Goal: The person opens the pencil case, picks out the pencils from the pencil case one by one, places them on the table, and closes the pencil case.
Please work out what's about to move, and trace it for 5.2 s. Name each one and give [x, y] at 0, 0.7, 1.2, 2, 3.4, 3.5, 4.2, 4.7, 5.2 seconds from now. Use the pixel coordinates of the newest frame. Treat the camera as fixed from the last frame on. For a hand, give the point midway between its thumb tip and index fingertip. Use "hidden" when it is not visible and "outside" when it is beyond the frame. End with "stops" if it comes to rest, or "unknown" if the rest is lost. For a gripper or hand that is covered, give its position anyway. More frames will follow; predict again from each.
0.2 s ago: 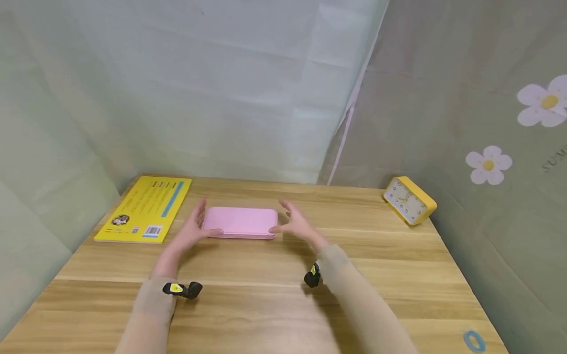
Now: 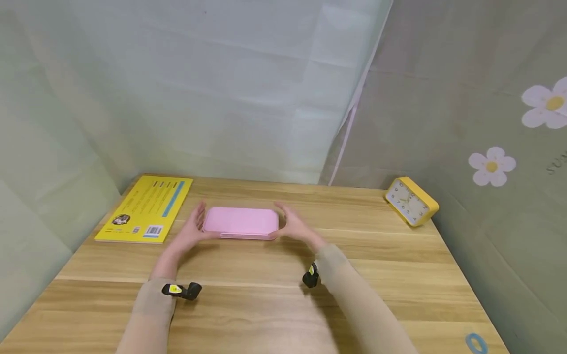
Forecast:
right hand: [261, 219] [258, 224] [258, 224] [258, 224] [260, 202] [261, 199] [269, 182] [269, 190] [269, 186]

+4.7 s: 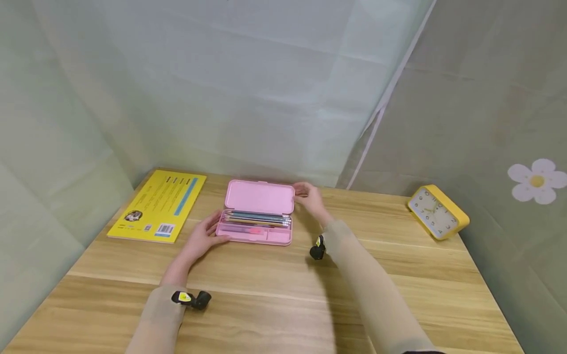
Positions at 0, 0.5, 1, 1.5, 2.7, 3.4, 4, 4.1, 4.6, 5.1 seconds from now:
dark blue pencil: hidden hidden hidden hidden hidden hidden [254, 213] [254, 213] [258, 211] [287, 202]
right hand: [284, 192] [284, 188] [273, 195] [268, 212] [269, 217] [268, 216] [266, 217] [265, 217] [269, 214] [298, 206]

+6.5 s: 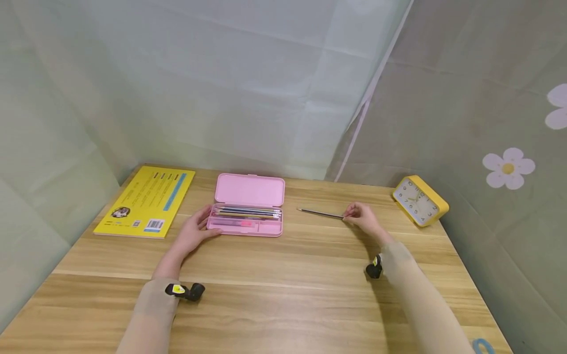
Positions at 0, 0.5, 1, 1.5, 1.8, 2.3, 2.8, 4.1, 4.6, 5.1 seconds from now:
right hand: [335, 217] [335, 217] [334, 215] [310, 197] [286, 193] [260, 201] [256, 210] [258, 215] stops

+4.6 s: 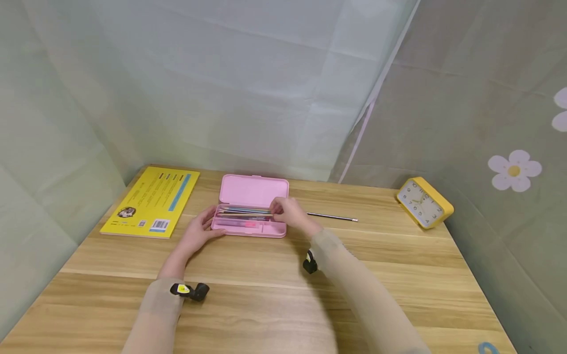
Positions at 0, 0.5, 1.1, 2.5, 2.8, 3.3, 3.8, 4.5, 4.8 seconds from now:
yellow pencil: [250, 215] [250, 215] [250, 213] [280, 202] [301, 205] [326, 214] [329, 218] stops
right hand: [262, 215] [262, 215] [262, 213] [295, 205] [314, 209] [337, 218] [342, 222] stops

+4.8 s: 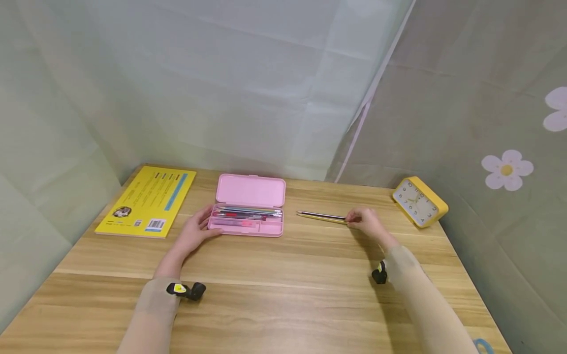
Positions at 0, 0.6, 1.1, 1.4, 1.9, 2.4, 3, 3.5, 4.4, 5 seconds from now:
right hand: [338, 224] [338, 225] [325, 211] [309, 204] [277, 200] [261, 209] [257, 215] [257, 215] [258, 212] [258, 210]

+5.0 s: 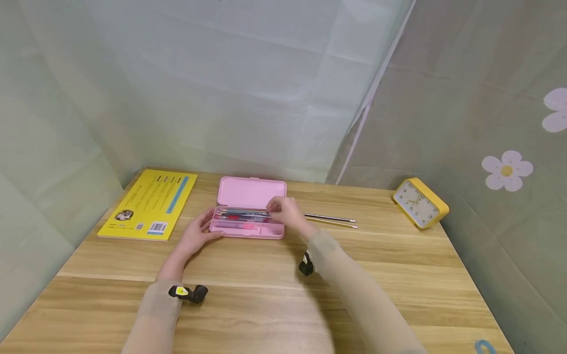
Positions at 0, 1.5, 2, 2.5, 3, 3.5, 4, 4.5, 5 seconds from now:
dark blue pencil: [248, 211] [323, 211] [327, 218] [329, 222] stops
right hand: [259, 213] [332, 215] [337, 223] [339, 226] [340, 228] [339, 230] [339, 230] [338, 229] [320, 211]

